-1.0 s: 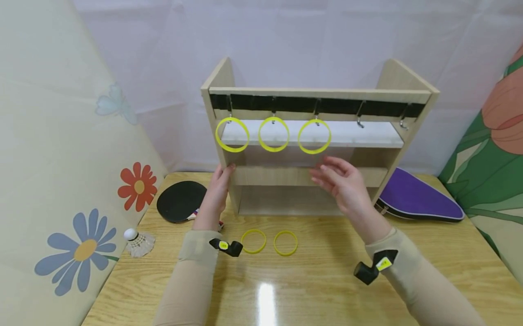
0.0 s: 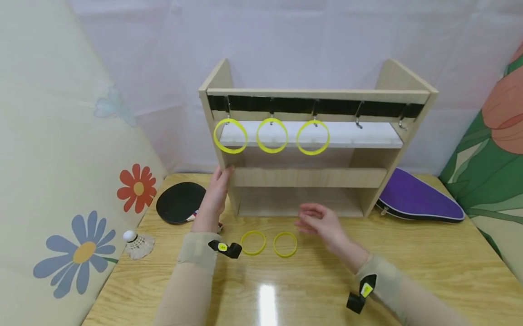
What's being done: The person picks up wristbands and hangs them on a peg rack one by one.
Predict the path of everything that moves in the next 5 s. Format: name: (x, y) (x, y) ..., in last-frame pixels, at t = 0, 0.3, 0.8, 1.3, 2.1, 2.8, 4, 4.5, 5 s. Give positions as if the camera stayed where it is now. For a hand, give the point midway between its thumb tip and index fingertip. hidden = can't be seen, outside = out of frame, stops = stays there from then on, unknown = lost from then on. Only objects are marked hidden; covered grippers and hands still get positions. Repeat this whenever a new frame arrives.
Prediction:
yellow wristband: (285, 244) (285, 244) (285, 244) (285, 244) (285, 244) (286, 244) (301, 230) (308, 226) (315, 216)
right hand: (283, 211) (282, 220) (279, 227) (279, 231) (275, 237) (280, 238) (297, 225) (304, 220) (311, 214)

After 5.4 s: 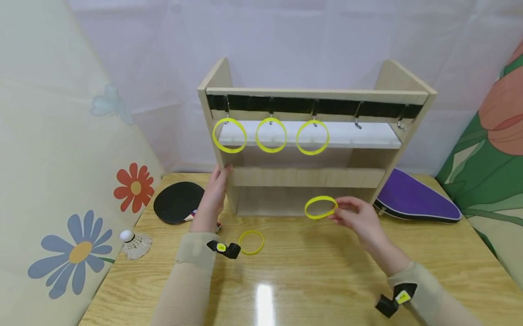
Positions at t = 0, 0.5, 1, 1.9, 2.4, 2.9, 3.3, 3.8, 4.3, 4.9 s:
yellow wristband: (321, 207) (332, 191) (344, 174) (355, 145) (361, 134) (357, 138) stops
right hand: (316, 206) (326, 191) (337, 175) (351, 147) (355, 140) (350, 142) (345, 144) (340, 150) (327, 171) (310, 192)

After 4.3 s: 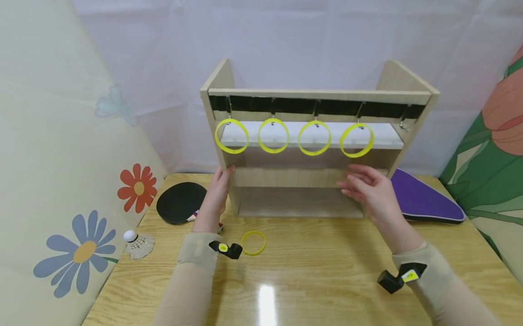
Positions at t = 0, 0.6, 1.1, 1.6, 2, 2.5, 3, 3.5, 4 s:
right hand: (329, 171) (312, 192) (297, 205) (282, 218) (272, 224) (260, 231) (255, 233) (250, 235) (248, 234)

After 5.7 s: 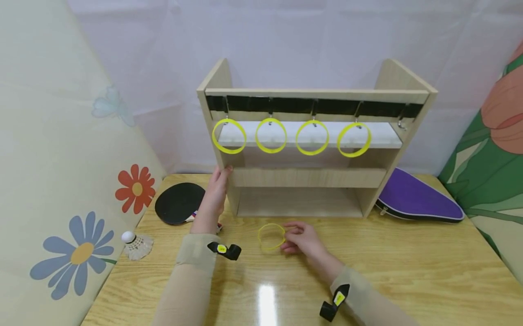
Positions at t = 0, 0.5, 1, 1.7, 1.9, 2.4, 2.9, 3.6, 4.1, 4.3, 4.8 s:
yellow wristband: (272, 235) (289, 220) (301, 213) (325, 199) (336, 194) (365, 178) (381, 165) (405, 141) (398, 139) stops
right hand: (267, 230) (284, 217) (297, 210) (320, 198) (330, 194) (358, 180) (377, 169) (396, 146) (387, 145) (385, 147) (380, 153)

